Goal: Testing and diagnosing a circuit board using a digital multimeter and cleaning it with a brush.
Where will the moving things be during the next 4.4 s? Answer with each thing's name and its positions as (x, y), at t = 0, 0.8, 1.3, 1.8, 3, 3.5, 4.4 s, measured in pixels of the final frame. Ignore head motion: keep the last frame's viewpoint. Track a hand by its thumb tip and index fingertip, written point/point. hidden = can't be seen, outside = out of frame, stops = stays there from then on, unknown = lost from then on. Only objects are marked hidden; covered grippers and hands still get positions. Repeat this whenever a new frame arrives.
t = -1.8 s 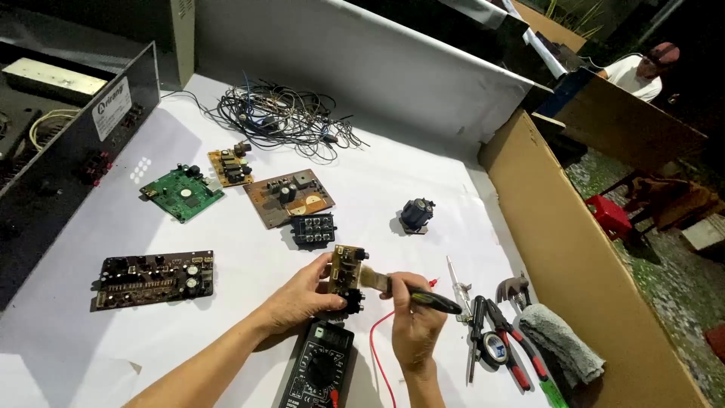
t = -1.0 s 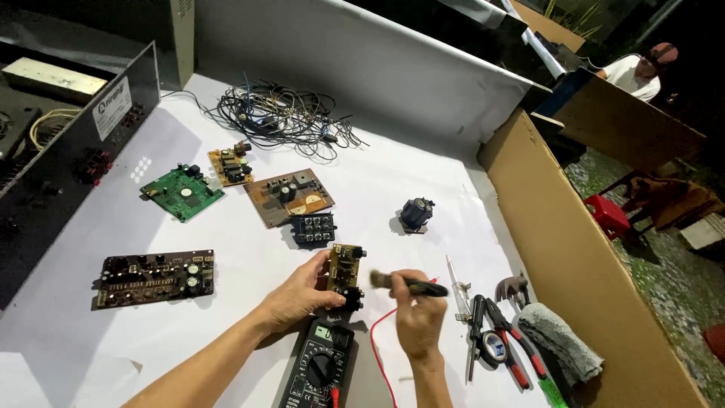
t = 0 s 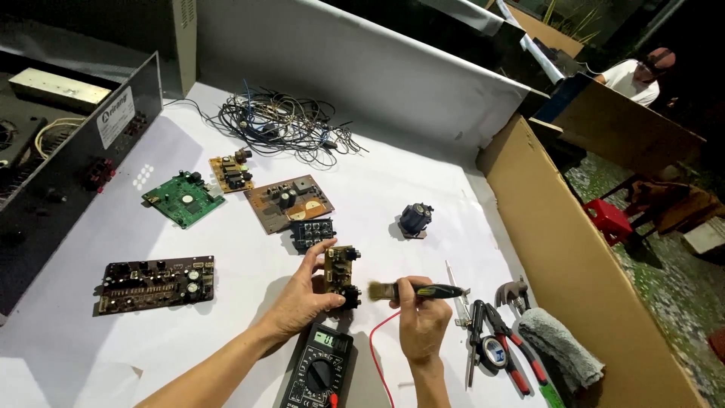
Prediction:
small yellow circuit board with black jacks: (341, 277) (342, 280) (351, 285) stops
paintbrush with dark handle: (415, 291) (412, 285) (403, 292) (398, 296) (413, 293) stops
left hand: (342, 300)/(334, 241) (339, 277)/(330, 268) (339, 290)/(339, 256) (337, 293)/(339, 265) stops
right hand: (405, 281)/(397, 291) (405, 277)/(397, 277) (390, 285)/(385, 302) (388, 286)/(383, 295) (407, 283)/(401, 295) stops

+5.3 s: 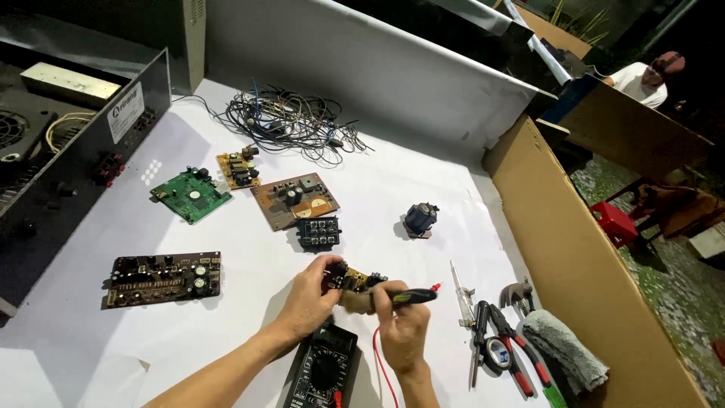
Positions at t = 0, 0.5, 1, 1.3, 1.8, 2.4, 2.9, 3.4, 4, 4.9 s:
paintbrush with dark handle: (390, 299) (377, 299) (402, 296) (401, 296) (402, 293) (419, 294) (402, 289) (418, 286) (438, 280) (468, 296)
right hand: (378, 289)/(371, 297) (362, 293)/(357, 296) (391, 286)/(387, 298) (392, 288)/(389, 296) (390, 287)/(385, 302) (412, 283)/(405, 296) (394, 281)/(390, 280) (415, 276)/(410, 285) (432, 278)/(429, 271) (453, 310)/(440, 289)

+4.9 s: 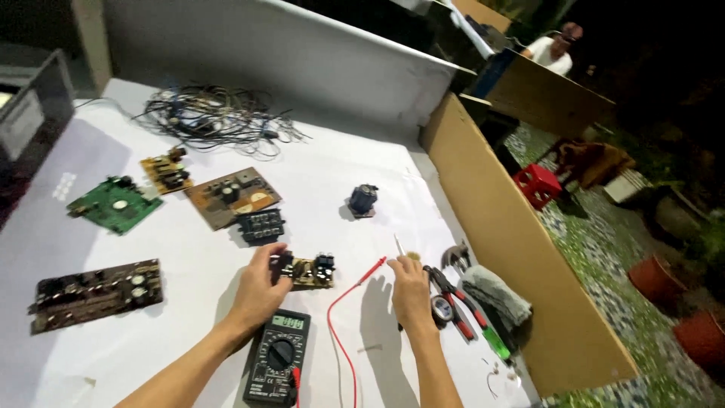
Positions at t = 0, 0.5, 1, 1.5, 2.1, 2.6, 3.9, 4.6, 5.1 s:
red multimeter test probe: (372, 271) (355, 273) (339, 275) (341, 271) (355, 267) (351, 268) (347, 268) (352, 266) (354, 266)
left hand: (285, 278)/(287, 248) (294, 284)/(293, 257) (294, 289)/(295, 263) (286, 286)/(278, 267) (276, 334)/(262, 297) (285, 292)/(284, 253) (283, 290)/(285, 264) stops
right hand: (403, 278)/(389, 261) (395, 270)/(393, 266) (332, 282)/(329, 283) (335, 279)/(333, 284) (348, 269)/(345, 272) (349, 269)/(342, 274) (356, 273)/(348, 283) (360, 270)/(353, 280) (361, 270)/(354, 284)

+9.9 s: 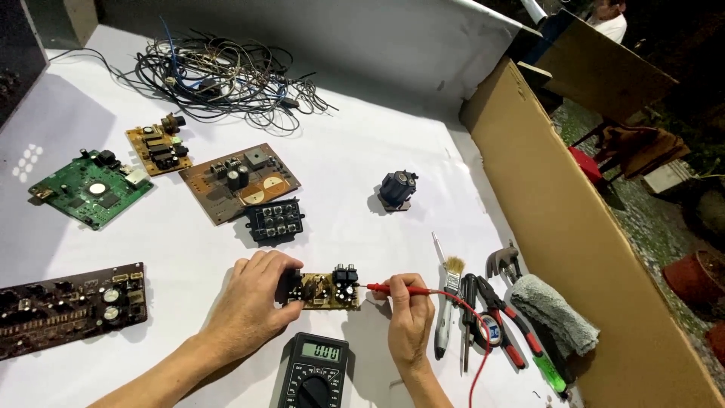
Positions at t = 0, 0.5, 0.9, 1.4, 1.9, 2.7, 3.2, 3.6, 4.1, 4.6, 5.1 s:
red multimeter test probe: (398, 289) (396, 286) (395, 286) (397, 293) (396, 288) (398, 290) (396, 289) (393, 288) (397, 288) (391, 302) (374, 298)
right hand: (397, 279)/(388, 287) (396, 276)/(386, 285) (395, 278)/(386, 284) (399, 281)/(387, 292) (397, 279)/(385, 286) (400, 279)/(387, 287) (398, 280)/(386, 286) (392, 281)/(383, 287) (399, 279)/(387, 285) (384, 300)/(376, 292) (368, 295)/(360, 295)

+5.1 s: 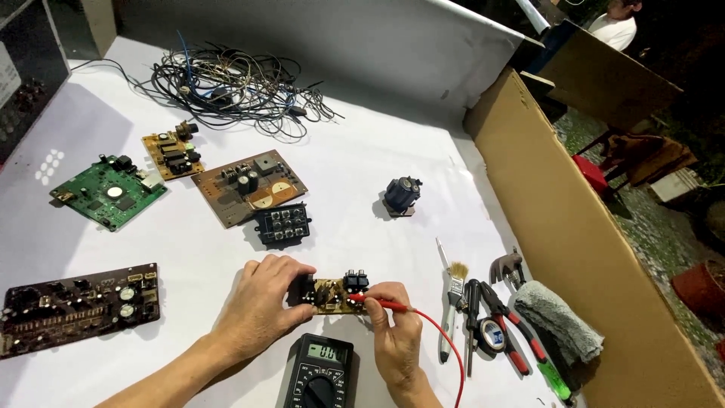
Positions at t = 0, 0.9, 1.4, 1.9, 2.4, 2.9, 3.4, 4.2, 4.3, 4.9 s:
red multimeter test probe: (379, 301) (379, 301) (366, 306) (363, 307) (361, 304) (357, 305) (354, 309) (341, 321) stops
right hand: (373, 299)/(366, 298) (374, 297)/(366, 301) (358, 303)/(351, 300) (354, 305)/(350, 301) (352, 303)/(347, 297) (348, 305)/(343, 296) (341, 306)/(338, 300) (338, 319)/(328, 315) stops

